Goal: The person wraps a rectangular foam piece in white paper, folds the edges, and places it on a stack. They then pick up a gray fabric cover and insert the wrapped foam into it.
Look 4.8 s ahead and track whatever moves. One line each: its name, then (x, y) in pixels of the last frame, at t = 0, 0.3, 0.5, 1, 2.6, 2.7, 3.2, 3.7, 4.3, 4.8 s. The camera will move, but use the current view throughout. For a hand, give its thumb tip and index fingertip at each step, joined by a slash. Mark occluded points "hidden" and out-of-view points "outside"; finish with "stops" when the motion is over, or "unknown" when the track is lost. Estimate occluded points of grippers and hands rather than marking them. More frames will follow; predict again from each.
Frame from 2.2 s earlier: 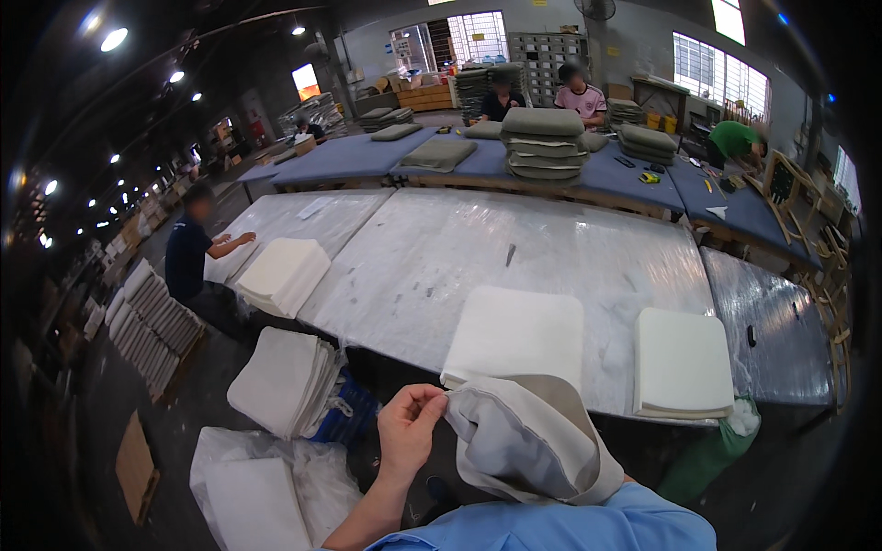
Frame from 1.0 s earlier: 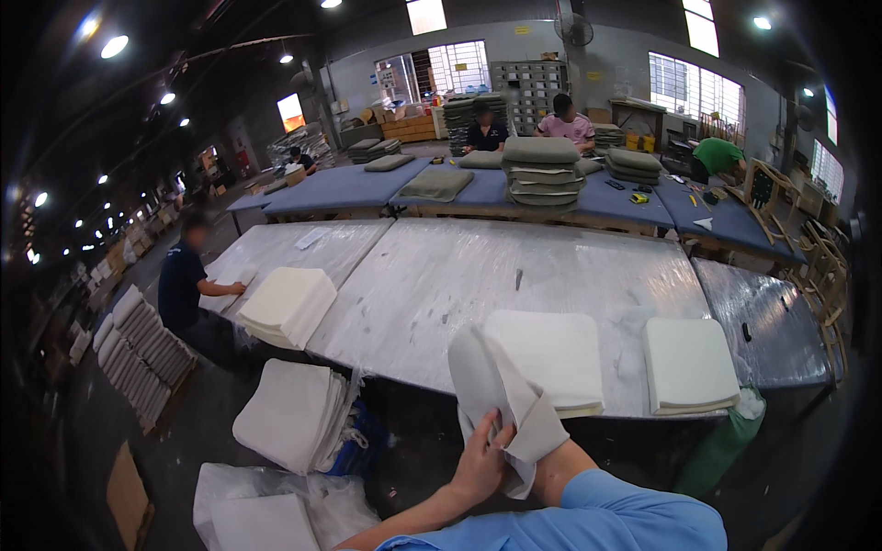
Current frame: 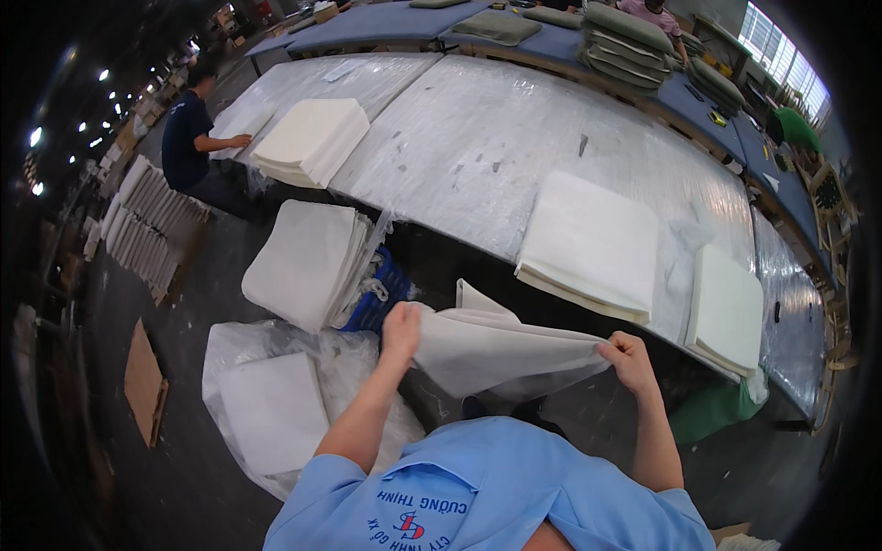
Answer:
gray fabric cushion cover: (499, 351) (527, 324) (505, 330) (485, 345) (452, 322) (481, 431) (476, 389) (591, 378) (751, 308) (722, 305)
left hand: (413, 303)/(418, 312) (493, 313)/(501, 313) (512, 321)/(519, 304) (459, 308)/(469, 284) (358, 383)/(352, 378) (386, 411)/(380, 411) (382, 374)/(385, 368) (522, 314)/(526, 299) (746, 189)/(745, 195) (681, 239)/(679, 244)
right hand: (598, 347)/(603, 351) (521, 372)/(532, 320) (533, 336)/(524, 306) (500, 306)/(496, 275) (546, 340)/(546, 332) (538, 419)/(532, 412) (564, 410)/(570, 401) (680, 413)/(688, 407) (811, 379)/(816, 375) (712, 393)/(712, 389)

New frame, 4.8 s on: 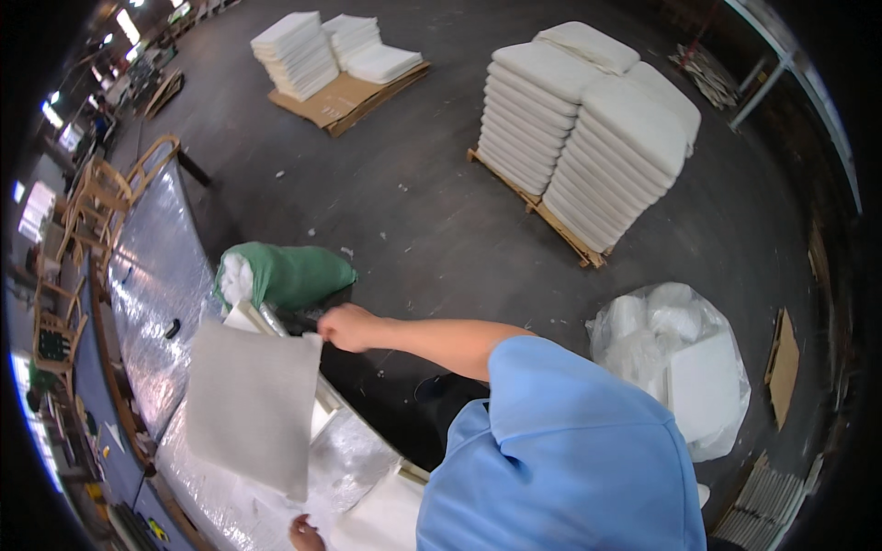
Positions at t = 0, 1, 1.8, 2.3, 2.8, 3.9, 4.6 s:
white wrapped foam piece: (383, 512) (383, 512) (383, 512) (411, 529) (413, 546) outside outside
left hand: (303, 518)/(304, 510) (456, 520)/(431, 513) outside outside outside outside outside
right hand: (330, 337)/(326, 339) (533, 425)/(528, 422) (470, 420)/(468, 425) (324, 498)/(338, 492) (310, 503)/(329, 500) (301, 498)/(306, 498) outside

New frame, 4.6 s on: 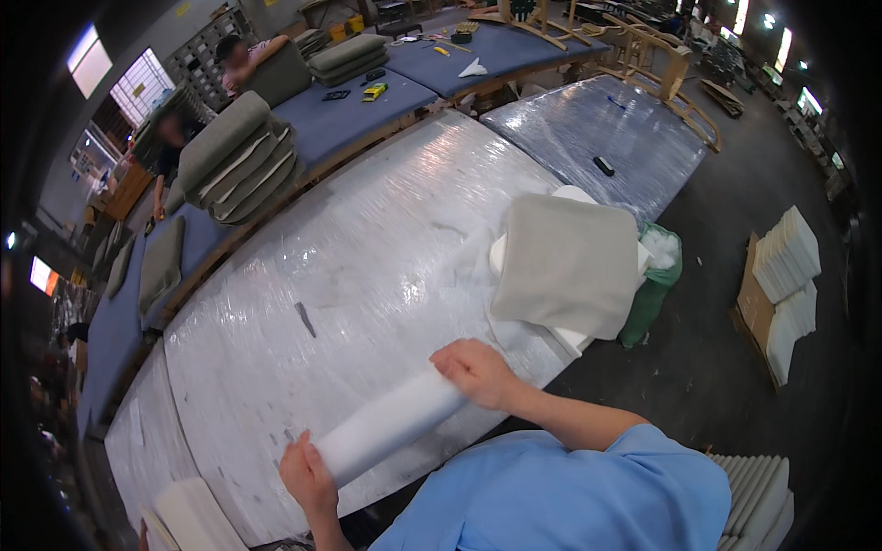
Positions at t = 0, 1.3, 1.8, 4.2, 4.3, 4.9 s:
gray fabric cushion cover: (568, 264) (569, 260) (466, 195) (430, 423) (442, 429) (440, 414)
white wrapped foam piece: (389, 420) (405, 427) (412, 436) (345, 486) stops
left hand: (304, 447)/(304, 439) (317, 455)/(321, 455) (344, 459)/(343, 457) (283, 463)/(298, 454) (295, 467)/(310, 461) (334, 508)/(335, 496)
right hand: (442, 364)/(435, 360) (534, 226)/(529, 222) (501, 76)/(492, 72) outside outside (264, 416)/(313, 436)

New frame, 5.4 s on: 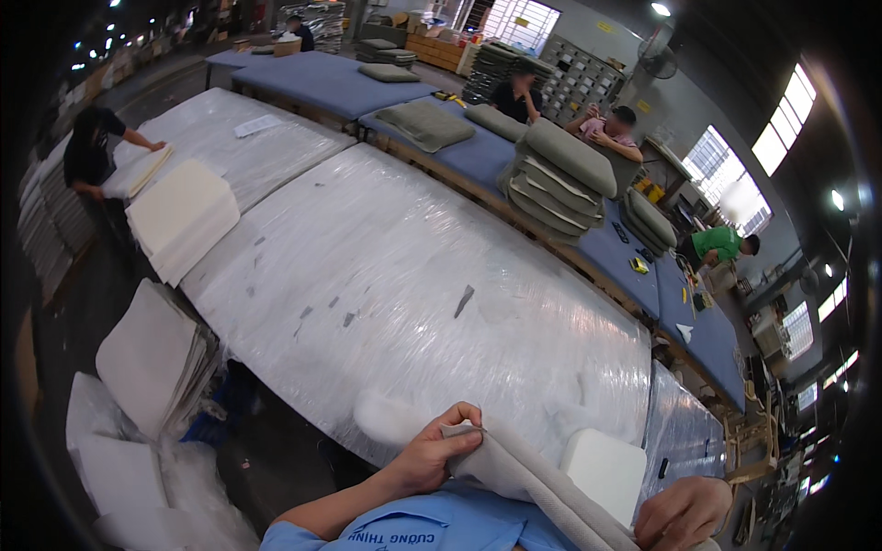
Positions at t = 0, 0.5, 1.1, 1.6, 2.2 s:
gray fabric cushion cover: (544, 489) (561, 473) (513, 433) (483, 416) (459, 407)
left hand: (477, 436)/(475, 425) (517, 449)/(521, 440) (405, 424)/(411, 416) (363, 418)/(385, 409) (352, 406)/(375, 405)
right hand: outside (821, 319)/(814, 302) (419, 387)/(425, 408) (375, 380)/(381, 387) (367, 374)/(375, 382)

